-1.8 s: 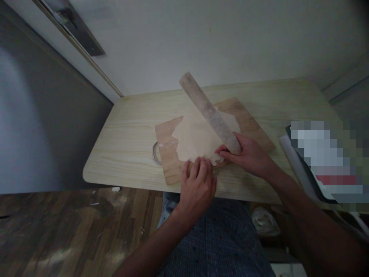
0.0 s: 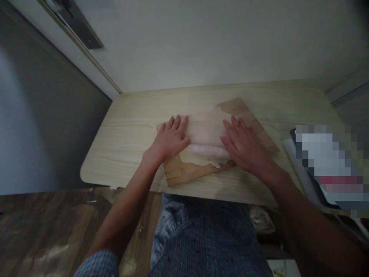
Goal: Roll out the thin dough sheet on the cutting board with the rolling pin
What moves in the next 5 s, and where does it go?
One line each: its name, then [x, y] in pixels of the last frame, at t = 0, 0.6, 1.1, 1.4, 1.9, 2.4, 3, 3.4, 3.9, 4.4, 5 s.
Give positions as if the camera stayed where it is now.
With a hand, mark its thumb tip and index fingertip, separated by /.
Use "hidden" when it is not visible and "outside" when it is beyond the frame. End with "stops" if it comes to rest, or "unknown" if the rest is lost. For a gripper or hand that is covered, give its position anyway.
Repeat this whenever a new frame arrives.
wooden rolling pin: [204, 150] [201, 167] [204, 153] [202, 160] [203, 155] [204, 152] [204, 154] [206, 146] [207, 150] [206, 171] [207, 150]
left hand: [186, 137]/[186, 117] [179, 163]/[180, 141] [185, 135]/[183, 117] [183, 146]/[184, 129] [184, 140]/[184, 121] [184, 137]/[184, 118] [187, 138]/[185, 121] [199, 126]/[197, 114] [207, 136]/[201, 121] [203, 166]/[200, 149] [202, 125]/[199, 128]
right hand: [222, 138]/[224, 123] [221, 171]/[219, 151] [217, 140]/[218, 123] [219, 154]/[216, 137] [218, 145]/[216, 128] [219, 141]/[217, 124] [217, 141]/[216, 125] [211, 128]/[218, 113] [210, 134]/[216, 120] [214, 167]/[214, 149] [215, 127]/[215, 118]

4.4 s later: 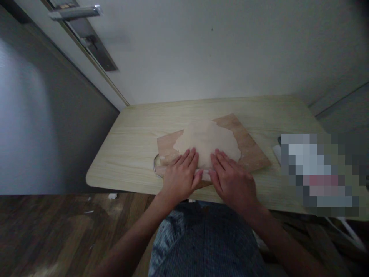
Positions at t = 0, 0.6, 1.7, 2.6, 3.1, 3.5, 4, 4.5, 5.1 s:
wooden rolling pin: [204, 175] [206, 156] [205, 167] [205, 158] [205, 173] [203, 178] [218, 153] [216, 147] [222, 161]
left hand: [201, 170]/[199, 154] [200, 133]/[198, 136] [199, 154]/[196, 143] [193, 139]/[190, 133] [195, 166]/[193, 153] [197, 182]/[195, 166] [206, 159]/[204, 151] [202, 138]/[195, 131] [207, 163]/[202, 147]
right hand: [211, 171]/[211, 155] [211, 135]/[212, 127] [212, 156]/[211, 145] [216, 138]/[217, 126] [211, 173]/[210, 156] [216, 180]/[212, 170] [235, 152]/[229, 142] [231, 131]/[234, 120] [242, 156]/[239, 140]

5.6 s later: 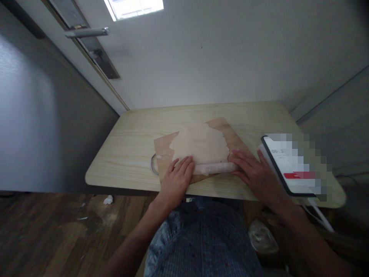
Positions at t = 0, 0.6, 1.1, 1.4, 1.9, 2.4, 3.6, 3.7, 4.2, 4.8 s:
wooden rolling pin: [213, 168] [200, 153] [199, 141] [199, 140] [199, 149] [198, 161] [199, 138] [198, 139] [199, 153] [201, 164]
left hand: [190, 173]/[194, 165] [187, 156]/[183, 141] [187, 126]/[180, 120] [184, 125]/[180, 123] [182, 144]/[180, 139] [181, 167]/[177, 154] [183, 121]/[180, 126] [182, 125]/[180, 129] [184, 150]/[180, 144] [183, 164]/[179, 154]
right hand: [234, 168]/[230, 160] [211, 154]/[213, 141] [208, 126]/[211, 119] [208, 125]/[213, 117] [213, 145]/[212, 137] [213, 170]/[215, 155] [206, 120]/[209, 115] [206, 123]/[209, 117] [210, 152]/[209, 143] [215, 173]/[213, 159]

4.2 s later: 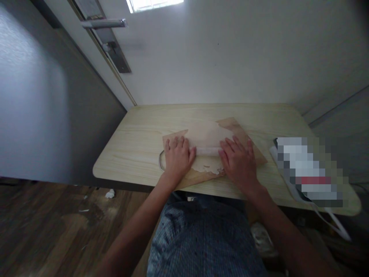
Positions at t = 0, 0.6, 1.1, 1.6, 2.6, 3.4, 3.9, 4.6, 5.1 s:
wooden rolling pin: [209, 152] [211, 163] [206, 150] [207, 145] [210, 165] [209, 146] [208, 147] [204, 150] [214, 160]
left hand: [194, 148]/[189, 142] [193, 162]/[188, 152] [191, 141]/[188, 132] [189, 132]/[186, 129] [193, 164]/[190, 151] [196, 128]/[191, 126] [195, 133]/[191, 122] [192, 132]/[191, 130] [197, 133]/[193, 136]
right hand: [221, 151]/[219, 143] [226, 173]/[224, 159] [216, 143]/[216, 134] [216, 134]/[215, 130] [225, 169]/[221, 158] [216, 131]/[218, 122] [211, 151]/[211, 144] [210, 154]/[210, 146] [226, 160]/[221, 154]

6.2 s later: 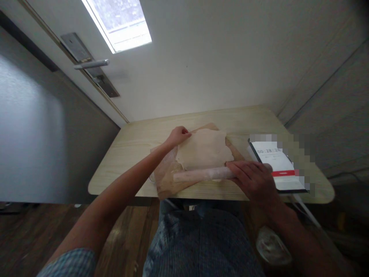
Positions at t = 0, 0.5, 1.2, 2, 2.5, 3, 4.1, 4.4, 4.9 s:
wooden rolling pin: [220, 172] [221, 173] [219, 172] [208, 160] [199, 155] [195, 152] [198, 140] [196, 144] [194, 155]
thin dough sheet: [203, 152] [203, 152] [198, 152] [194, 155] stops
left hand: [191, 135]/[190, 137] [185, 139]/[182, 141] [182, 141]/[182, 144] [163, 151]/[166, 146] [160, 155]/[171, 148] [179, 151]/[180, 147] [182, 128]/[177, 119] [181, 135]/[179, 127] [180, 155]/[177, 148]
right hand: [229, 174]/[227, 166] [232, 174]/[229, 167] [228, 173]/[226, 165] [217, 164]/[218, 156] [206, 158]/[206, 151] [200, 155]/[198, 145] [199, 127]/[203, 120] [201, 135]/[201, 129] [201, 157]/[199, 147]

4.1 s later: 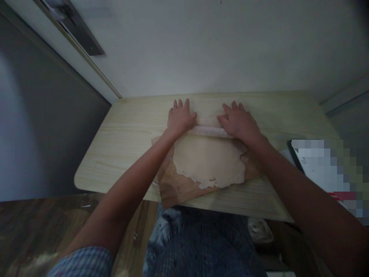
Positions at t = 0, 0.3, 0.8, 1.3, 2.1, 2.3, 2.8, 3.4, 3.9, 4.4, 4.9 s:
wooden rolling pin: [212, 132] [212, 138] [211, 155] [219, 155] [216, 158] [218, 162] [219, 175] [218, 175] [216, 160] [214, 149] [214, 150]
left hand: [194, 113]/[188, 100] [193, 124]/[190, 112] [192, 153]/[187, 143] [192, 131]/[188, 122] [191, 136]/[187, 120] [192, 145]/[189, 127] [191, 167]/[189, 153] [191, 169]/[187, 151] [192, 144]/[190, 131] [191, 125]/[190, 128] [188, 128]/[187, 130]
right hand: [218, 116]/[223, 105] [222, 128]/[221, 119] [223, 161]/[219, 145] [240, 143]/[237, 130] [242, 148]/[233, 130] [244, 156]/[236, 136] [245, 175]/[242, 152] [242, 171]/[239, 149] [239, 151]/[233, 133] [236, 133]/[231, 122] [236, 136]/[232, 123]

